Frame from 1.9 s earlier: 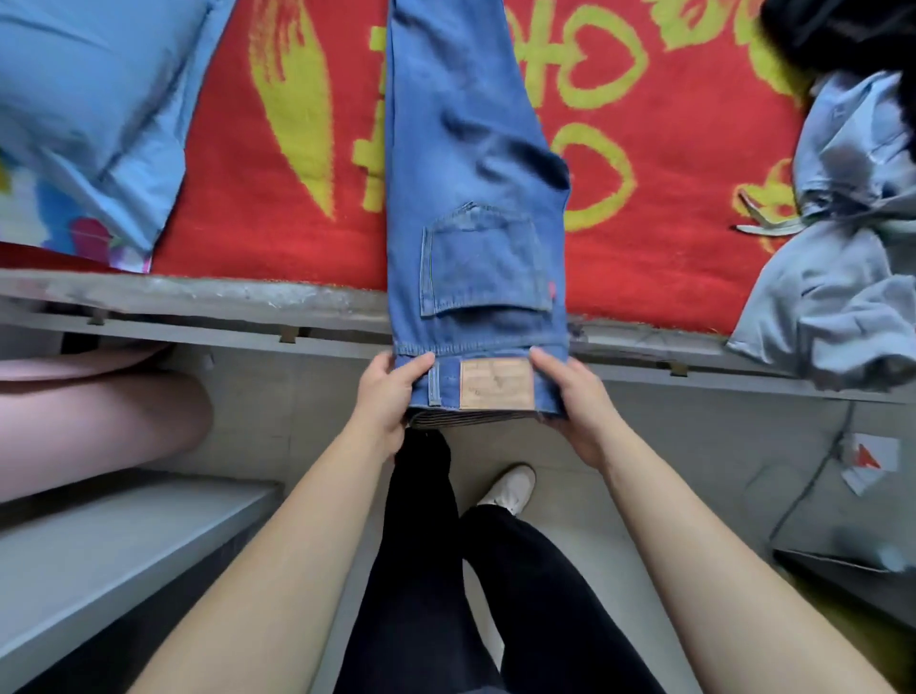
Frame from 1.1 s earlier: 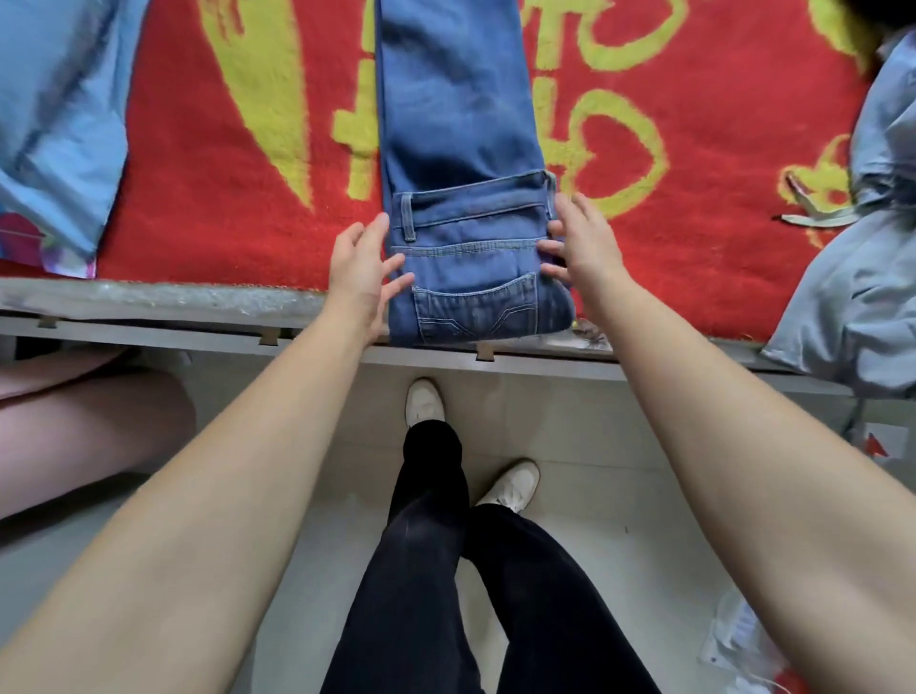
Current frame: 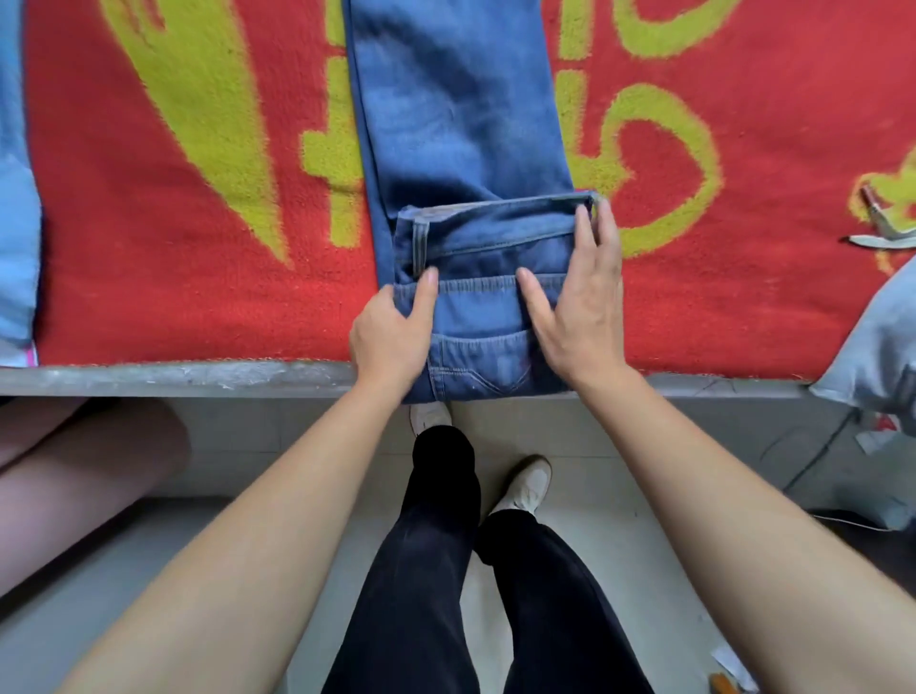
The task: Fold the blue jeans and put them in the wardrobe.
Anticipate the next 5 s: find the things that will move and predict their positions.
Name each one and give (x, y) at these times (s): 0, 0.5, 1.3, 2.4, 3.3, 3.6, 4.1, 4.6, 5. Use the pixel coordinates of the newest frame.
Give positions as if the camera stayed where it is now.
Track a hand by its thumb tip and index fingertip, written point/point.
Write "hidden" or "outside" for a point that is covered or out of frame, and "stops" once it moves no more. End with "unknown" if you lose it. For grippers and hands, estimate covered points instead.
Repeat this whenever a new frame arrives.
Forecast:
blue jeans: (472, 215) (476, 232) (476, 210) (469, 193) outside outside outside outside (442, 18)
left hand: (429, 272)/(412, 302) (446, 348)/(395, 312) (426, 262)/(416, 284) (421, 371)/(442, 284) outside (429, 3)/outside (426, 35)/outside (398, 150)/(411, 35) (379, 162)/(411, 141)
right hand: (530, 270)/(590, 212) (519, 326)/(604, 269) (563, 198)/(576, 218) (549, 354)/(521, 278) outside outside (483, 46)/outside (531, 102)/(494, 10) (584, 118)/(515, 116)

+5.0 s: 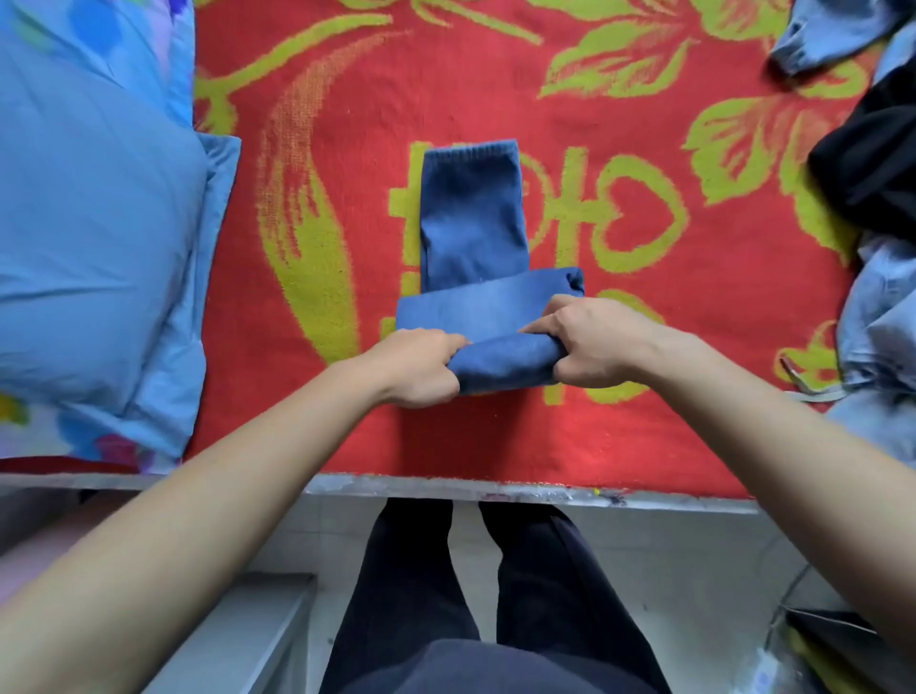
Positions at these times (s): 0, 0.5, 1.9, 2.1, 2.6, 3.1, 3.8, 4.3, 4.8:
blue jeans: (484, 308) (475, 248) (478, 241) (477, 241) (480, 241) (476, 233) (486, 266) (344, 345) outside
left hand: (447, 387)/(463, 363) (408, 220)/(400, 169) (415, 207)/(415, 173) (412, 214)/(414, 176) (425, 212)/(432, 175) (445, 351)/(455, 284) (436, 268)/(455, 240) (238, 454)/(229, 299) unknown
right hand: (564, 367)/(525, 354) (541, 219)/(551, 164) (513, 151)/(526, 160) (516, 153)/(529, 176) (525, 177)/(537, 197) (519, 320)/(509, 267) (541, 245)/(523, 242) (422, 363)/(345, 301) outside

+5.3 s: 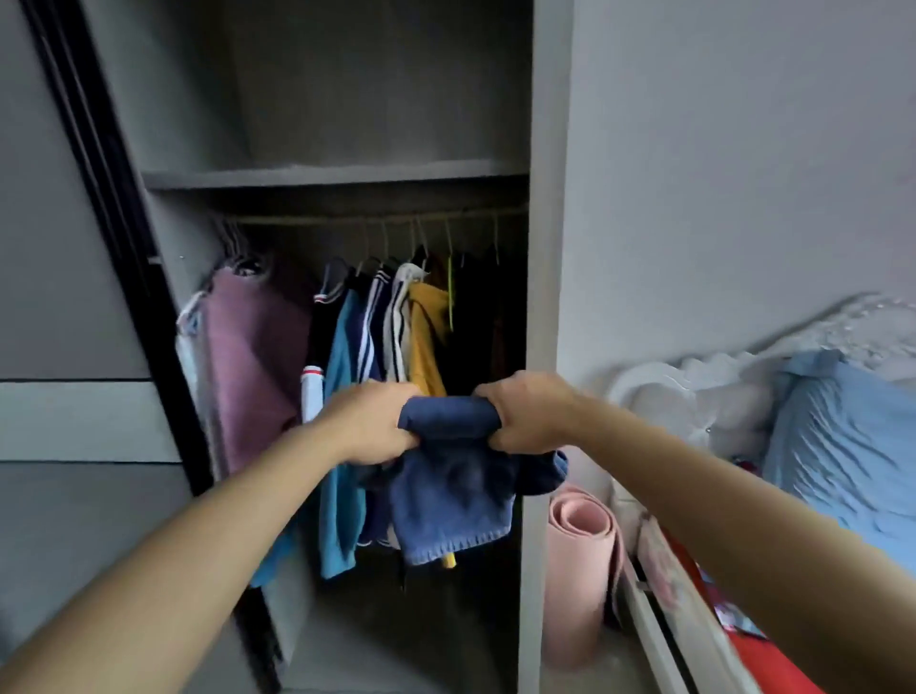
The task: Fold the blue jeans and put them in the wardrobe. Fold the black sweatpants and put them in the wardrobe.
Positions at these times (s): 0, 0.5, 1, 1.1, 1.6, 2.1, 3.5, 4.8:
blue jeans: (455, 465) (364, 107) (399, 49) (400, 68) (430, 96) (436, 149) (427, 145) hidden
left hand: (413, 442)/(419, 415) (322, 81)/(318, 49) (368, 23)/outside (371, 43)/(372, 14) (403, 95)/(405, 53) (402, 161)/(421, 141) (401, 99)/(388, 60) outside
right hand: (494, 440)/(480, 416) (395, 81)/(385, 54) (426, 23)/outside (426, 38)/(418, 13) (447, 86)/(440, 55) (451, 154)/(452, 140) (474, 111)/(478, 74) unknown

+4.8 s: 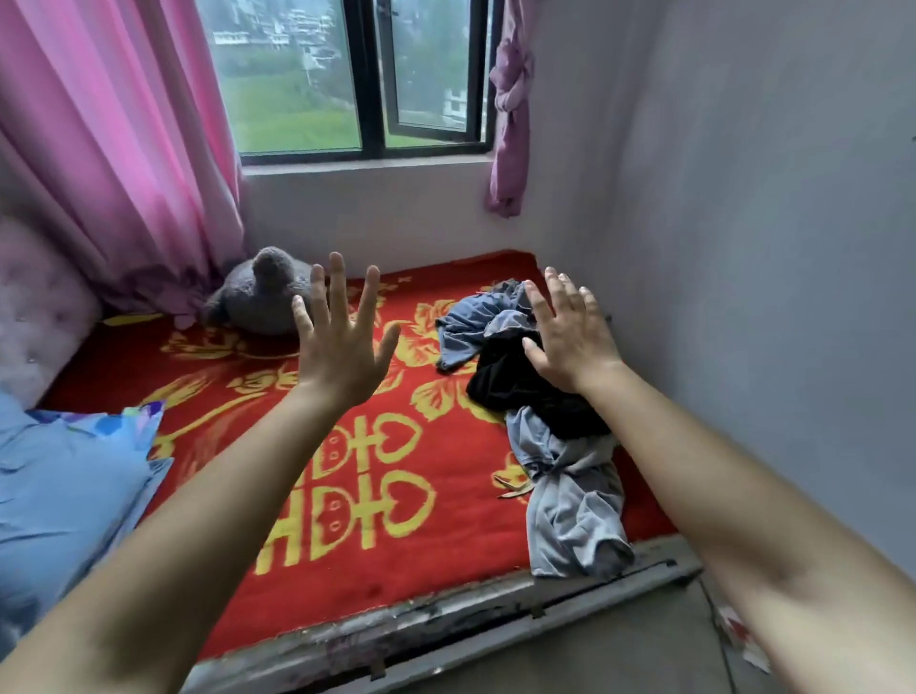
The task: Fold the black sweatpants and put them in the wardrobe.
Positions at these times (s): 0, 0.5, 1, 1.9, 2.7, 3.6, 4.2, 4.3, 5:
black sweatpants: (527, 386) (527, 386) (527, 386) (539, 404) (523, 420) (521, 425) (511, 432) (514, 429) (434, 292)
left hand: (396, 325)/(366, 271) (548, 343)/(536, 307) (560, 371)/(552, 334) (523, 427)/(510, 431) (519, 394)/(509, 379) (527, 382)/(524, 394) (496, 439)/(496, 426) (473, 420)/(477, 413) (341, 188)/(334, 181)
right hand: (524, 340)/(534, 281) (650, 364)/(668, 326) (635, 368)/(640, 347) (579, 397)/(585, 403) (554, 405)/(549, 407) (556, 425)/(554, 428) (565, 395)/(563, 394) (563, 385)/(563, 385) (491, 186)/(491, 185)

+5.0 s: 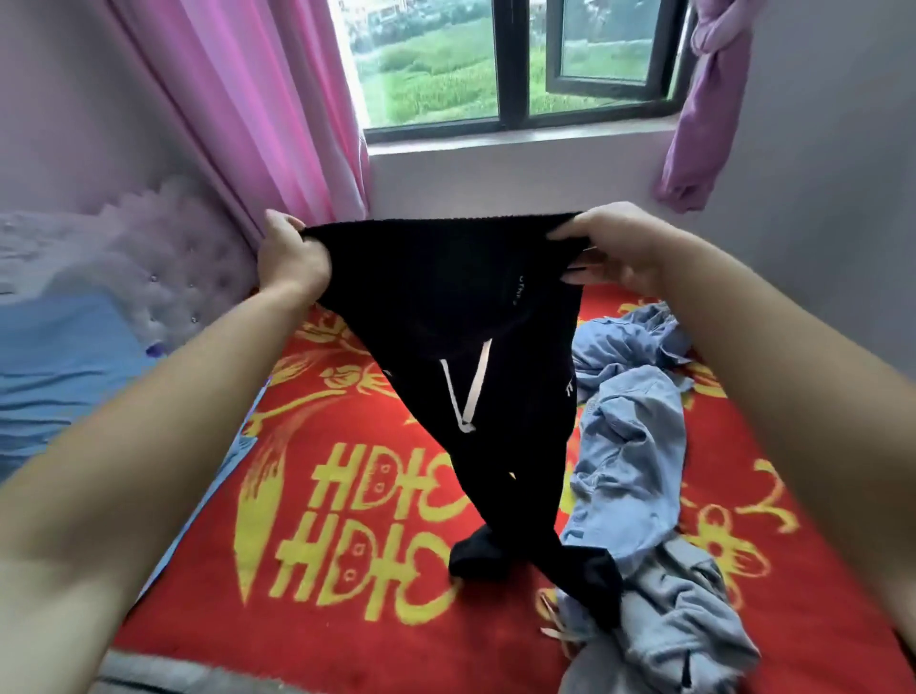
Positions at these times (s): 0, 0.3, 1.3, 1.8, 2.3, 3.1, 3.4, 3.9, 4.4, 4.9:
black sweatpants: (479, 358) (423, 362) (327, 453) (350, 423) (369, 460) (413, 321) (363, 129) (397, 392) (404, 488) (434, 545)
left hand: (302, 242)/(300, 229) (258, 273)/(256, 230) (202, 367)/(191, 338) (210, 321)/(226, 303) (276, 406)/(274, 363) (276, 204)/(299, 192) outside/(161, 6) (295, 425)/(313, 415) (293, 598)/(315, 579) outside/(353, 659)
right hand: (547, 240)/(547, 238) (519, 213)/(492, 188) (348, 364)/(373, 338) (402, 294)/(410, 280) (380, 425)/(429, 382) (449, 181)/(452, 181) outside (443, 427)/(447, 418) (448, 611)/(440, 586) outside/(468, 676)

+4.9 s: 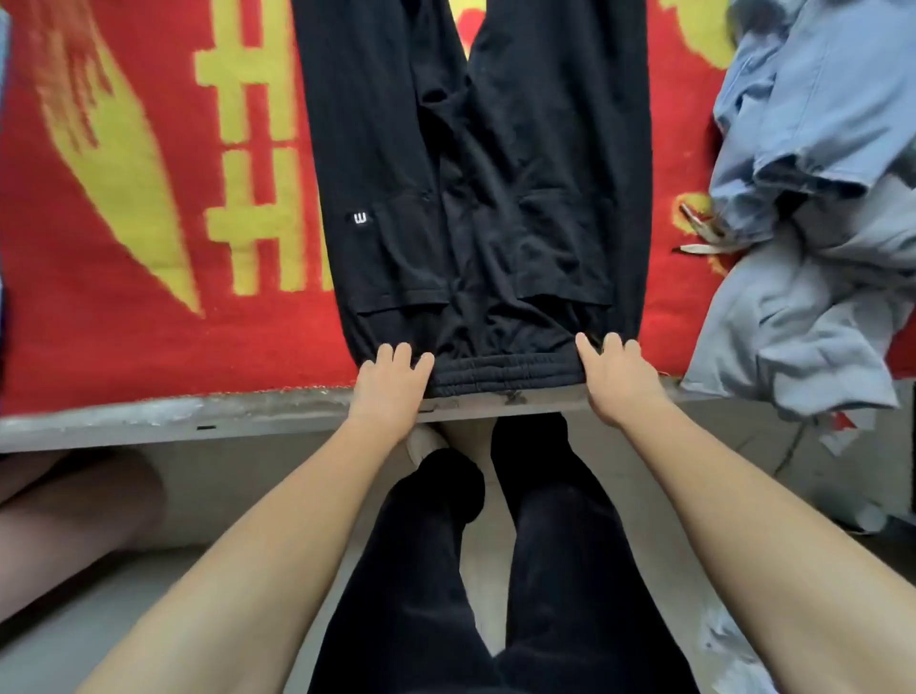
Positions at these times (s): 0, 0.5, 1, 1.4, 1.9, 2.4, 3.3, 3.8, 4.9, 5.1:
black sweatpants: (479, 179) (481, 211) (481, 211) (475, 235) (473, 181) (420, 191) (423, 261) (412, 194) (428, 190) (430, 185)
left hand: (397, 398)/(420, 346) (415, 270)/(403, 231) (473, 284)/(441, 260) (647, 322)/(607, 327) (580, 317)/(579, 299) (353, 353)/(361, 336) (386, 353)/(366, 382) (353, 284)/(321, 301) (326, 80)/(301, 37) (320, 76)/(301, 39)
right hand: (604, 382)/(587, 327) (552, 248)/(564, 207) (613, 223)/(628, 194) (650, 164)/(646, 180) (624, 121)/(606, 122) (325, 138)/(333, 117) (478, 330)/(505, 336) (477, 237)/(511, 228) outside outside

